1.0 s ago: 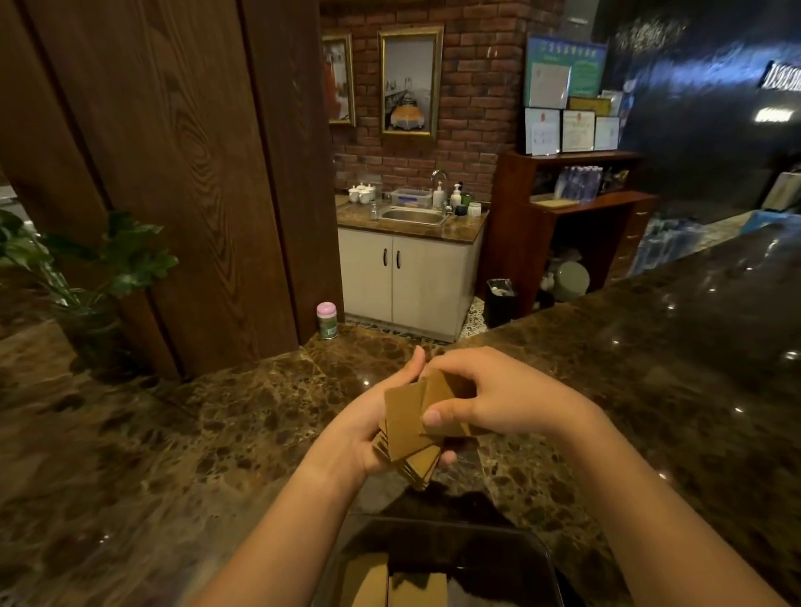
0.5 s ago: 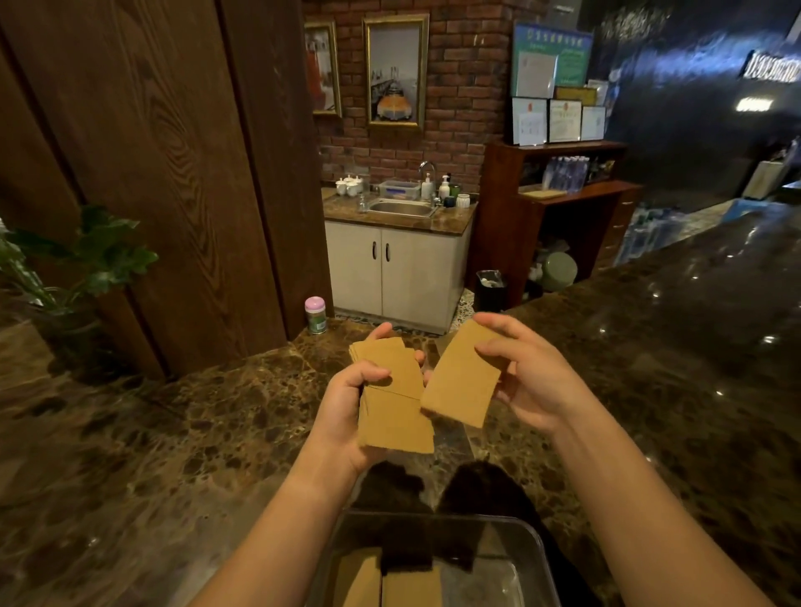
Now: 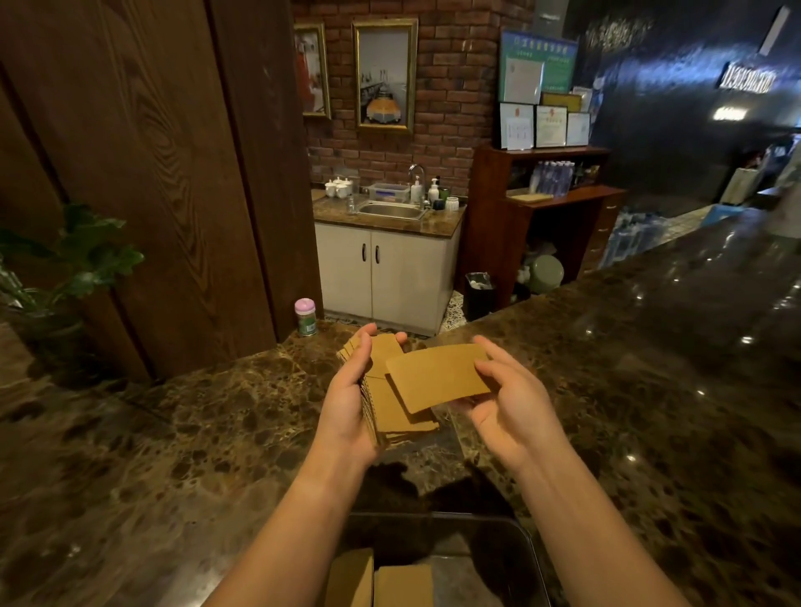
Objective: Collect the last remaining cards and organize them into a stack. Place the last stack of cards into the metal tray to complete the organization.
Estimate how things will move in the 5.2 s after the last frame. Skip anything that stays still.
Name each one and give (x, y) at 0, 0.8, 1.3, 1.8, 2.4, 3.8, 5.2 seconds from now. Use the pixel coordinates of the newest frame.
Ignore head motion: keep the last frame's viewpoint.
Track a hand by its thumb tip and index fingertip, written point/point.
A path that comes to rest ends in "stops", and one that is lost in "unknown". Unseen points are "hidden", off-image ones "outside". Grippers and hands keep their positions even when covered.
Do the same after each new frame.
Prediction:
stack of brown cardboard cards: (386, 398) (378, 402) (423, 421) (413, 392) (437, 397) (436, 418) (401, 497)
single brown cardboard card: (438, 375) (405, 368) hidden hidden hidden hidden hidden
left hand: (370, 334)/(383, 328) (380, 356)/(368, 321) (410, 348)/(450, 358) (427, 349)/(400, 320) (412, 369)/(416, 372) (404, 391)/(418, 383) (385, 463)/(379, 430)
right hand: (476, 361)/(473, 335) (422, 383)/(441, 355) (419, 378)/(415, 339) (439, 369)/(407, 369) (431, 410)/(447, 389) (466, 384)/(450, 382) (404, 501)/(406, 468)

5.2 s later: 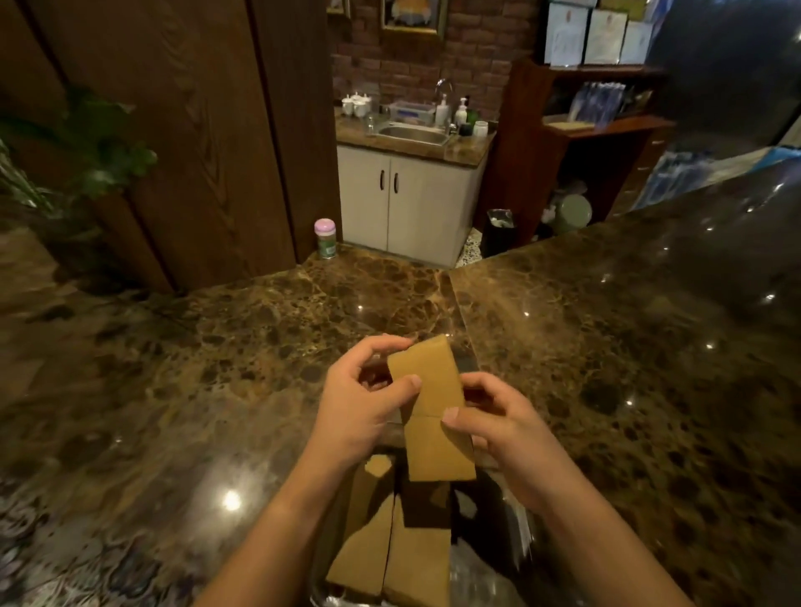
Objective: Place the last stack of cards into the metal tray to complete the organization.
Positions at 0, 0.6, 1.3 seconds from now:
stack of brown cardboard cards: (432, 409) (486, 511) (469, 557)
left hand: (417, 378)/(413, 345) (344, 489)/(335, 440) (373, 445)/(348, 388)
right hand: (435, 413)/(437, 384) (483, 502)/(503, 446) (452, 465)/(483, 427)

